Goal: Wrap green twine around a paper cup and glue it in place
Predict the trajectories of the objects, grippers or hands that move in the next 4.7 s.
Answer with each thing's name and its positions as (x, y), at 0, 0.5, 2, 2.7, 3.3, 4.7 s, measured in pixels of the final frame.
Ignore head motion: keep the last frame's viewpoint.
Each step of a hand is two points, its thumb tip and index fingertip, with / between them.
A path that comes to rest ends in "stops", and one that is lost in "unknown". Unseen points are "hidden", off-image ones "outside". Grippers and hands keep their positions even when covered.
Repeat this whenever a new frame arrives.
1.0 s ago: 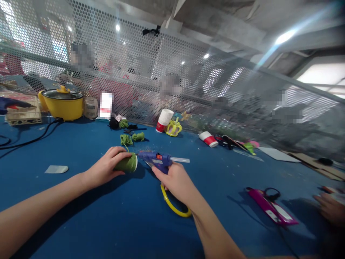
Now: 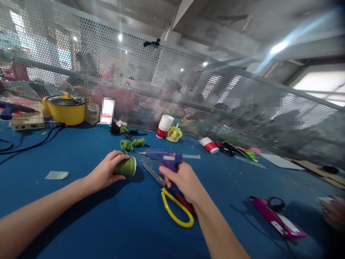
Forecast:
paper cup wrapped in green twine: (126, 167) (127, 169) (129, 175) (129, 174) (130, 174) (130, 178)
blue hot glue gun: (166, 158) (159, 156) (167, 161) stops
left hand: (124, 173)/(130, 158) (122, 175)/(132, 161) (127, 184)/(133, 166) (127, 183)/(133, 165) (128, 181)/(134, 165) (131, 186)/(134, 166)
right hand: (160, 165)/(162, 168) (159, 154)/(163, 160) (135, 151)/(138, 155) (135, 153)/(139, 158) (132, 158)/(135, 160) (134, 161)/(138, 167)

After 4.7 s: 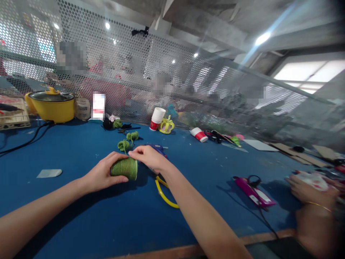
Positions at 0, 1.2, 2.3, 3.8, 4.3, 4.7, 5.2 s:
paper cup wrapped in green twine: (125, 169) (130, 177) (126, 169) stops
blue hot glue gun: (158, 150) (158, 150) (159, 143) (158, 160) (159, 163) (157, 160) (159, 164)
left hand: (127, 177)/(128, 158) (127, 185)/(141, 162) (121, 177)/(130, 163) (120, 174)/(129, 162) stops
right hand: (129, 153)/(133, 159) (141, 147)/(131, 162) (159, 154)/(159, 150) (153, 168)/(160, 177) (155, 172)/(161, 178) (153, 167)/(157, 175) (154, 172)/(155, 175)

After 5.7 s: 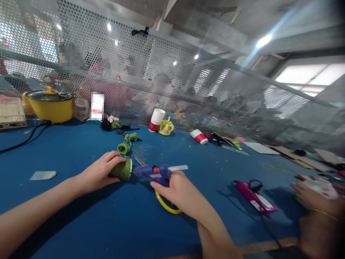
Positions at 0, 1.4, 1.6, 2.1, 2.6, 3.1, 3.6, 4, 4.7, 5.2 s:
blue hot glue gun: (155, 173) (156, 167) (158, 168) (157, 174) (158, 165) (157, 163) (159, 171) (158, 175) (158, 175) (171, 147)
right hand: (154, 181)/(152, 182) (153, 174)/(151, 176) (153, 177)/(152, 180) (154, 182)/(152, 183) (153, 172)/(154, 178) (151, 170)/(151, 174) (153, 178)/(153, 181) (153, 182)/(154, 184) (153, 181)/(154, 184) (160, 151)/(163, 155)

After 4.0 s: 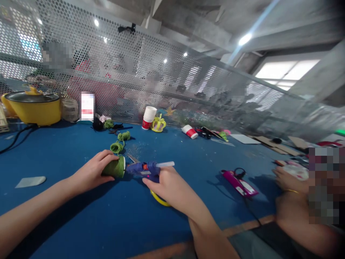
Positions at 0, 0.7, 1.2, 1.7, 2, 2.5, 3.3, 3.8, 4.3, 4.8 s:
paper cup wrapped in green twine: (115, 167) (114, 167) (114, 168) (114, 168) (115, 169) (115, 169) (117, 173) (115, 173) (115, 179) (115, 178)
blue hot glue gun: (145, 170) (144, 169) (157, 141) (151, 143) (153, 149) stops
left hand: (112, 174)/(118, 159) (112, 174)/(118, 160) (111, 174)/(118, 160) (110, 175)/(117, 161) (110, 175)/(119, 162) (110, 176)/(119, 163) (110, 179)/(121, 166) (115, 183)/(119, 162) (116, 189)/(120, 168) (116, 190)/(122, 168)
right hand: (146, 178)/(146, 179) (146, 176)/(147, 179) (151, 147)/(155, 151) (149, 143)/(150, 144) (140, 141)/(142, 148) (133, 148)/(129, 148) (115, 154)/(116, 160) (125, 146)/(128, 149) (122, 145)/(126, 149) (123, 147)/(125, 152)

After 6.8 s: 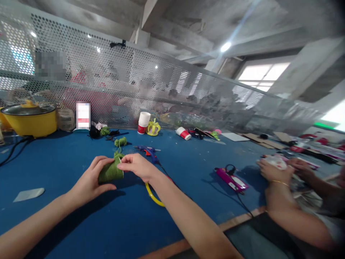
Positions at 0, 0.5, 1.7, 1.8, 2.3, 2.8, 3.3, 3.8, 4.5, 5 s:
paper cup wrapped in green twine: (111, 171) (110, 171) (118, 191) (117, 191) (115, 183) (111, 175) stops
blue hot glue gun: (149, 152) (149, 152) (149, 152) (149, 152) (148, 151) (145, 149) (144, 159) stops
ball of green twine: (119, 156) (119, 156) (110, 155) (110, 155) stops
left hand: (114, 180)/(113, 160) (115, 179)/(113, 162) (116, 202)/(122, 172) (116, 202)/(123, 176) (115, 191)/(119, 170) (111, 182)/(115, 164) stops
right hand: (116, 167)/(120, 169) (118, 179)/(117, 173) (104, 143)/(104, 156) (111, 146)/(113, 154) (148, 153)/(150, 150) (142, 159)/(141, 159) (139, 168)/(144, 176) (139, 170)/(145, 177) stops

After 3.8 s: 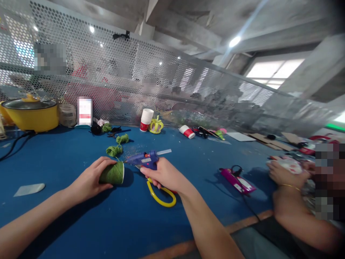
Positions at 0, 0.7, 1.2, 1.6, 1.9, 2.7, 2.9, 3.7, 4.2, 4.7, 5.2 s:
blue hot glue gun: (146, 159) (145, 159) (146, 161) (146, 163) (147, 166) (146, 163) (145, 161) (145, 167) (146, 165) (153, 144) (147, 148)
right hand: (142, 169)/(148, 176) (141, 168)/(146, 175) (142, 170)/(147, 176) (143, 173)/(146, 178) (143, 176)/(147, 182) (143, 173)/(149, 180) (142, 170)/(148, 176) (143, 176)/(148, 181) (143, 173)/(150, 181) (149, 146)/(151, 151) (146, 148)/(149, 155)

